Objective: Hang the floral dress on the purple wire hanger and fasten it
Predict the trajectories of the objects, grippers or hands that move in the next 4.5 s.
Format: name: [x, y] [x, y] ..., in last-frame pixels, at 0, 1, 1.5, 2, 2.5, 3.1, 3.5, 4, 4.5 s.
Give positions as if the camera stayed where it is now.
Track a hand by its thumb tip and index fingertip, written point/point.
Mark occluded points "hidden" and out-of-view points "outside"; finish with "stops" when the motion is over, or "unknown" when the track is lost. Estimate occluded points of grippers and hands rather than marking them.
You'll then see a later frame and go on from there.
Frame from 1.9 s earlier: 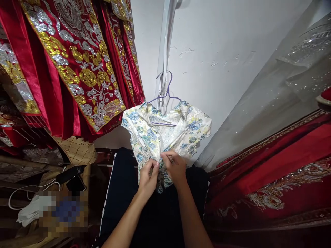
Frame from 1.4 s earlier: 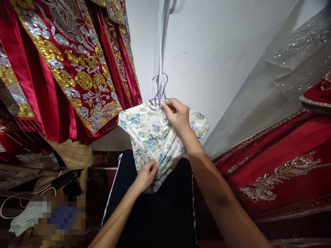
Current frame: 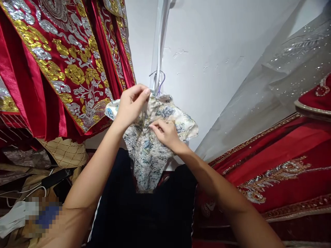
white floral dress: [151, 141] [149, 138] [155, 144] [150, 163] [154, 166] [151, 148] [150, 149] [162, 142] [170, 159]
purple wire hanger: [159, 95] [159, 95] [159, 95] [159, 95] [159, 95] [159, 95] [159, 95] [162, 97] [159, 104]
left hand: [152, 92]/[151, 100] [107, 109]/[109, 115] [116, 121]/[118, 118] [133, 137]/[135, 138] [150, 163]/[152, 158] [126, 132]/[121, 131] [135, 110]/[140, 105] [136, 99]/[130, 102] [150, 97]/[150, 100]
right hand: [152, 125]/[152, 128] [159, 139]/[163, 146] [155, 152]/[155, 161] [164, 153]/[164, 158] [157, 142]/[158, 137] [180, 125]/[180, 126] [172, 136]/[170, 121] unknown

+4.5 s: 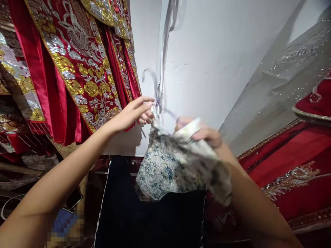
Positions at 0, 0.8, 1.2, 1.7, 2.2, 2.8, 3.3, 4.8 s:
white floral dress: [173, 162] [126, 170] [137, 170] [148, 151] [150, 148] [154, 143] [146, 150] [157, 146]
purple wire hanger: [161, 114] [136, 126] [132, 138] [150, 111] [150, 108] [158, 99] [157, 112] [157, 112]
left hand: [154, 106]/[154, 108] [141, 109]/[136, 122] [141, 126]/[146, 124] [129, 111]/[131, 104] [132, 143]/[114, 136] [131, 148]/[128, 142] [132, 150]/[131, 147] [154, 165]/[156, 167]
right hand: [175, 140]/[170, 138] [151, 152]/[138, 137] [165, 148]/[156, 129] [160, 131]/[160, 112] [163, 121]/[162, 112] [169, 114]/[171, 106] [159, 149]/[160, 145] [154, 161]/[154, 169]

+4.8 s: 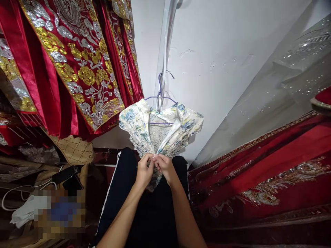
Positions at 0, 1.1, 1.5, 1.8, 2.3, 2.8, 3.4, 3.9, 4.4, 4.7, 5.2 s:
white floral dress: [158, 140] [157, 140] [156, 137] [156, 139] [160, 142] [148, 138] [159, 154] [158, 173] [151, 158] [147, 152] [157, 148]
left hand: [155, 159]/[157, 161] [155, 162]/[156, 163] [158, 164]/[158, 165] [159, 166]/[159, 168] [167, 106]/[167, 107] [118, 90]/[120, 93] [129, 144]/[129, 145] [171, 170]/[177, 169] [139, 156]/[135, 159] [124, 146]/[120, 152] [130, 130]/[127, 134]
right hand: [155, 155]/[155, 163] [161, 149]/[160, 151] [163, 118]/[163, 119] [169, 105]/[169, 107] [169, 109]/[169, 111] [158, 135]/[158, 139] [169, 150]/[170, 158] [168, 148]/[158, 159] [165, 131]/[162, 127] [167, 126]/[163, 126] [184, 130]/[181, 131]

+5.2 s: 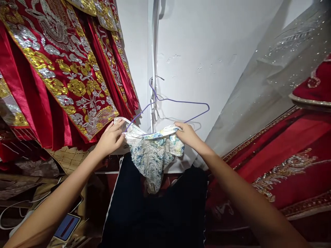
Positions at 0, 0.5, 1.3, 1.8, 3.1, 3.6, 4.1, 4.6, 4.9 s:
white floral dress: [153, 152] [137, 151] [157, 141] [160, 144] [139, 149] [149, 146] [148, 146] [147, 147] [156, 144]
purple wire hanger: [163, 112] [156, 113] [149, 102] [151, 103] [164, 113] [149, 107] [148, 111] stops
left hand: [124, 136]/[122, 140] [124, 115]/[129, 112] [123, 105]/[123, 109] [132, 113]/[129, 117] [130, 116]/[137, 116] [139, 153]/[134, 143] [145, 166]/[144, 157] [136, 165]/[125, 157] [159, 166]/[160, 166]
right hand: [177, 132]/[175, 133] [161, 136]/[159, 137] [189, 110]/[182, 117] [197, 122]/[181, 121] [171, 131]/[182, 112] [167, 123]/[167, 103] [155, 160]/[156, 172] [161, 160]/[160, 172] [158, 164]/[158, 176]

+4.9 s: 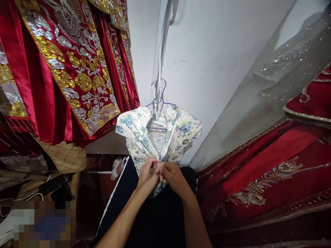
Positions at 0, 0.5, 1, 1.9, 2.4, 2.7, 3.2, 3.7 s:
white floral dress: [157, 145] [154, 142] [153, 143] [157, 145] [156, 171] [152, 170] [153, 162] [142, 153]
left hand: [159, 166]/[160, 166] [160, 167]/[158, 170] [159, 155]/[159, 156] [119, 137]/[121, 139] [155, 148]/[156, 146] [146, 145]/[148, 135] [138, 161]/[131, 160] [121, 135]/[118, 137]
right hand: [159, 164]/[158, 176] [163, 117]/[169, 125] [168, 107]/[167, 117] [159, 150]/[155, 156] [159, 157]/[154, 156] [169, 144]/[156, 143] [175, 137]/[174, 132] [163, 127]/[162, 121]

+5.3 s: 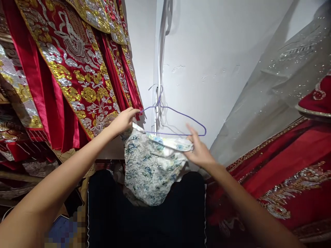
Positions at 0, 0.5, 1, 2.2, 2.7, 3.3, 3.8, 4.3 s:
white floral dress: [154, 164] [166, 151] [165, 151] [111, 193] [104, 186] [125, 160] [150, 153] [151, 153]
purple wire hanger: [164, 119] [161, 114] [159, 112] [123, 148] [125, 146] [135, 122] [153, 117] [158, 117]
left hand: [132, 118]/[141, 113] [138, 114]/[139, 114] [131, 109]/[135, 114] [144, 117]/[160, 135] [142, 119]/[153, 133] [139, 125]/[141, 124] [141, 165]/[137, 155] [150, 175]/[147, 164]

